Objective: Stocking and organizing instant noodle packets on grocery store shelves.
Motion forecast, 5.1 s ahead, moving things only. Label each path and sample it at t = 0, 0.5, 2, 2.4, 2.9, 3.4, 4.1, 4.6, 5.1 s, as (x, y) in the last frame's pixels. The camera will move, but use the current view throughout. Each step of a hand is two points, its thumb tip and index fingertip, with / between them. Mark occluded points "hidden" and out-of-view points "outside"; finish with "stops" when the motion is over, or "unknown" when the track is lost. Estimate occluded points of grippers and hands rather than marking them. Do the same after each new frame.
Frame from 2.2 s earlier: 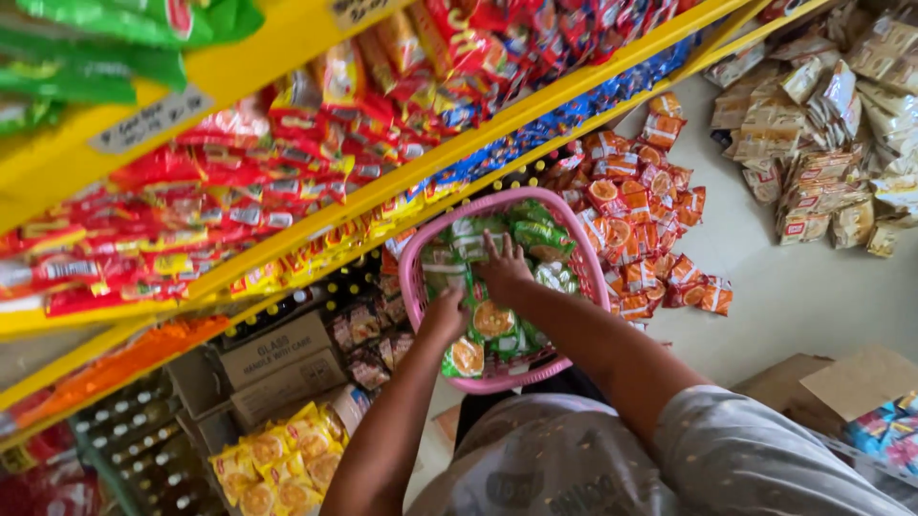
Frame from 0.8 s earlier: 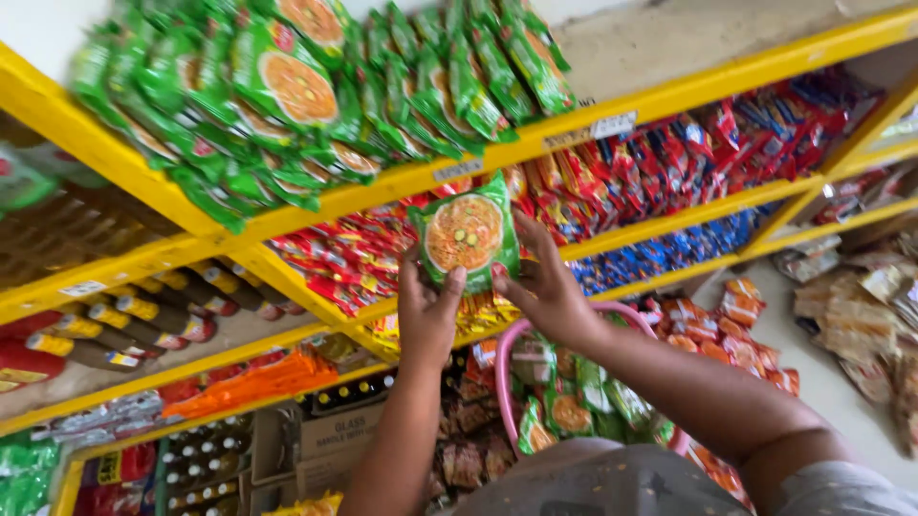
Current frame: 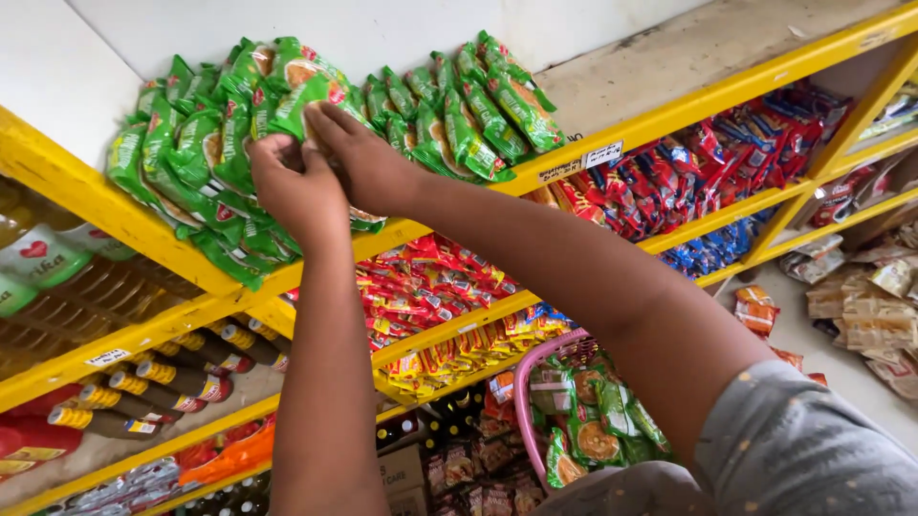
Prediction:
green instant noodle packet: (306, 109) (314, 118) hidden (340, 144) stops
green instant noodle packet: hidden hidden (602, 386) (589, 427) (597, 386) (576, 374) (569, 349) (449, 178) (342, 40)
left hand: (308, 141)/(290, 146) (333, 175)/(315, 137) (567, 456)/(561, 449) (565, 392)/(567, 391) (557, 398)/(555, 425) (535, 400)/(531, 397) (560, 385)/(516, 344) (469, 232)/(430, 201) (352, 61)/(320, 25)
right hand: (319, 165)/(309, 103) (327, 183)/(315, 135) (631, 396)/(635, 395) (612, 442)/(598, 417) (636, 339)/(622, 347) (628, 336)/(599, 332) (629, 304)/(590, 302) (476, 268)/(473, 188) (358, 104)/(361, 46)

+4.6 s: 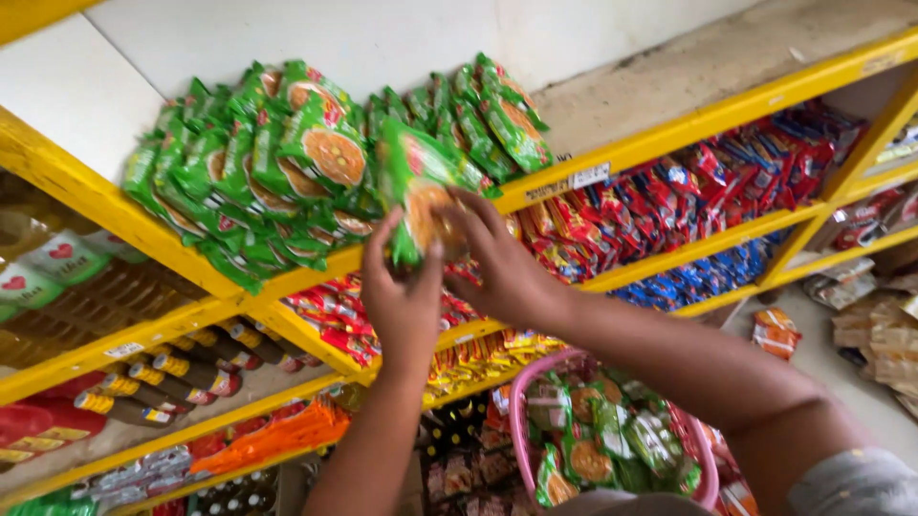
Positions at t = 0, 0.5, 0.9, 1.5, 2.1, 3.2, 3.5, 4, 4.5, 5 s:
green instant noodle packet: (419, 193) (323, 53) (309, 54) hidden hidden hidden hidden hidden hidden hidden
green instant noodle packet: hidden hidden hidden hidden (610, 428) (580, 398) (549, 386) (519, 382) (514, 385) (498, 379)
left hand: (438, 244)/(403, 214) (346, 82)/(317, 51) (317, 95)/(310, 57) (431, 230)/(445, 218) (572, 461)/(571, 452) (546, 398)/(539, 390) (519, 392)/(509, 384) (490, 388)/(481, 381) (479, 390)/(470, 379) (459, 385)/(450, 371)
right hand: (445, 277)/(438, 203) (354, 121)/(355, 68) (340, 120)/(337, 75) unknown

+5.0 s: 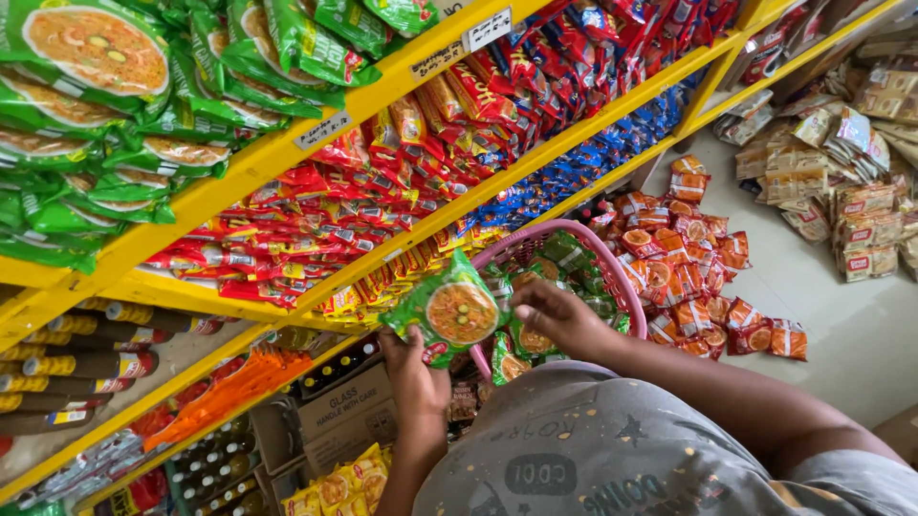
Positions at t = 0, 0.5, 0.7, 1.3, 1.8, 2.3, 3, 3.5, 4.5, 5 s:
green instant noodle packet: (450, 311) (462, 308) (459, 316) (497, 319) (498, 327) (501, 323) (504, 302) (486, 298) outside outside
left hand: (410, 327)/(397, 312) (427, 331)/(414, 319) (423, 332)/(412, 320) (454, 339)/(442, 330) (426, 332)/(438, 340) (433, 327)/(435, 330) (472, 343)/(483, 344) (432, 331)/(438, 292) outside (52, 33)/(50, 22)
right hand: (520, 312)/(516, 310) (526, 299)/(524, 307) (519, 313)/(523, 319) (530, 289)/(537, 286) (539, 294)/(542, 294) (545, 278)/(542, 286) (549, 260)/(550, 267) (527, 232)/(522, 233) (131, 51)/outside (143, 64)/outside

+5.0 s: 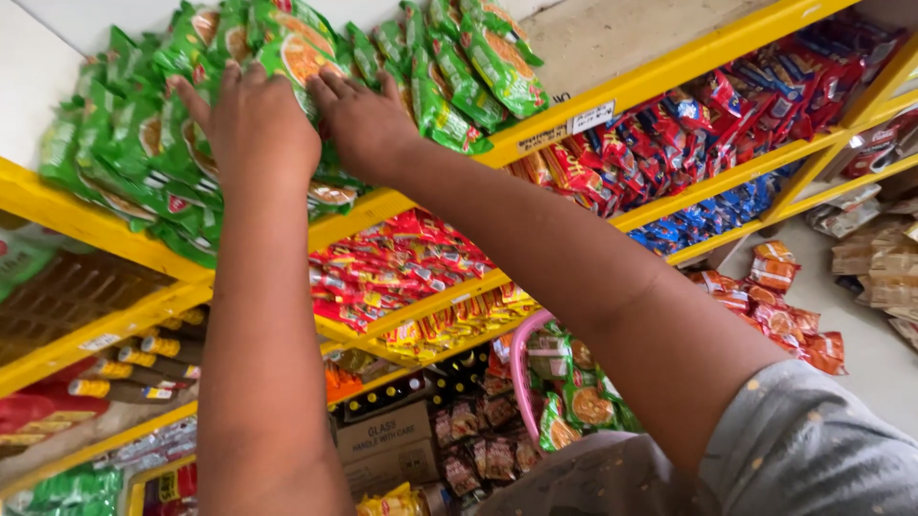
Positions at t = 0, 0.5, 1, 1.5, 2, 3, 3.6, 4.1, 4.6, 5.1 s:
green instant noodle packet: (298, 62) hidden hidden hidden hidden hidden (315, 130) stops
green instant noodle packet: (548, 354) (548, 354) (548, 354) (548, 354) (548, 354) (546, 361) (543, 375) (545, 387) (553, 424) (565, 370)
left hand: (285, 110)/(283, 101) (483, 233)/(480, 197) (656, 442)/(687, 421) (645, 461)/(651, 446) (652, 474)/(643, 453) (534, 471)/(527, 491) (516, 374)/(536, 359) (509, 383)/(507, 358) (542, 410)/(528, 375) (542, 400)/(520, 360)

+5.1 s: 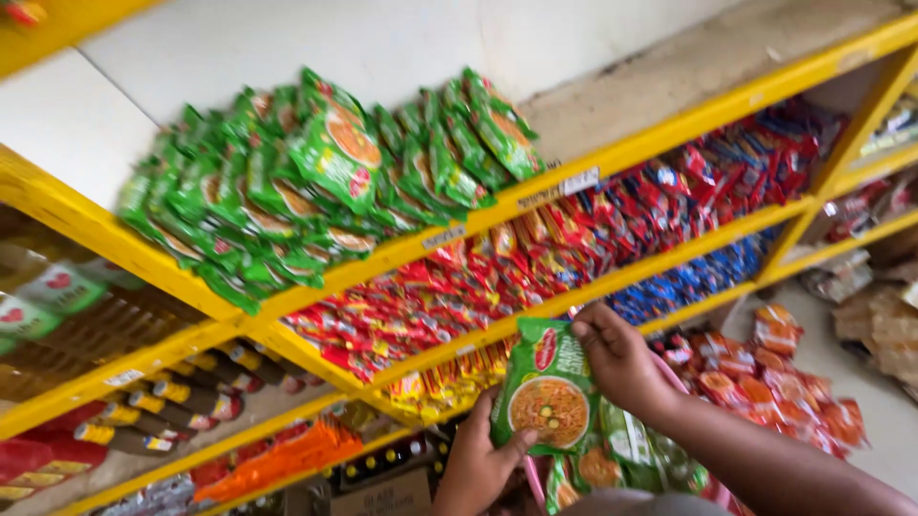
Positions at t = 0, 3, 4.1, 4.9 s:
green instant noodle packet: hidden (631, 381) (644, 409) (590, 438)
left hand: (528, 420)/(511, 385) outside outside (563, 424)/(557, 418)
right hand: (571, 335)/(570, 335) (657, 406)/(657, 390) (650, 425)/(650, 407) (607, 426)/(604, 415)

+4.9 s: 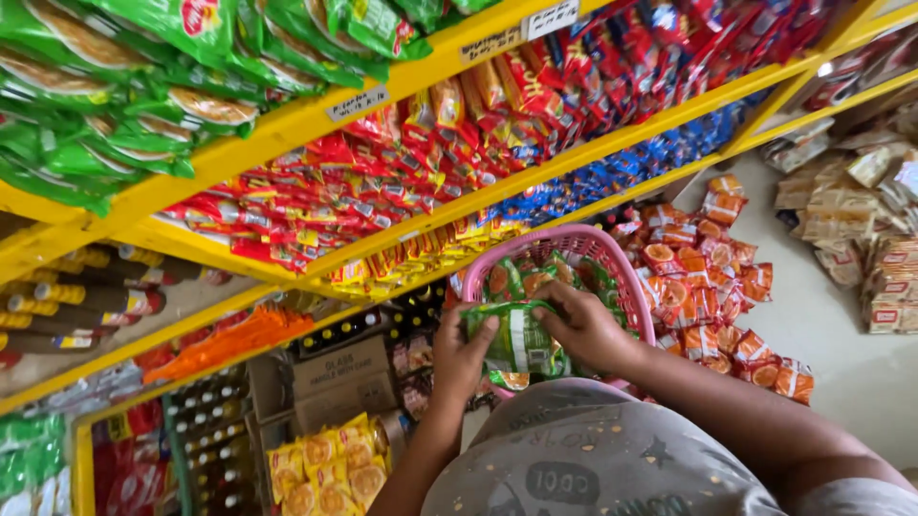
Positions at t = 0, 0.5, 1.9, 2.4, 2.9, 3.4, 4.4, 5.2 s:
green instant noodle packet: (516, 338) (497, 335) (483, 345) (486, 326) (470, 274) (462, 277) (482, 297) (494, 265)
left hand: (493, 319)/(488, 311) (461, 318)/(471, 317) (442, 304)/(443, 300) (445, 293)/(436, 271) (484, 307)/(478, 283) (458, 304)/(470, 269) (470, 315)/(474, 293) (470, 319)/(478, 310)
right hand: (536, 320)/(535, 309) (533, 315)/(526, 297) (527, 332)/(511, 313) (511, 307)/(506, 307) (507, 306)/(494, 295) (529, 291)/(520, 287) (522, 314)/(525, 278) (518, 326)/(512, 318)

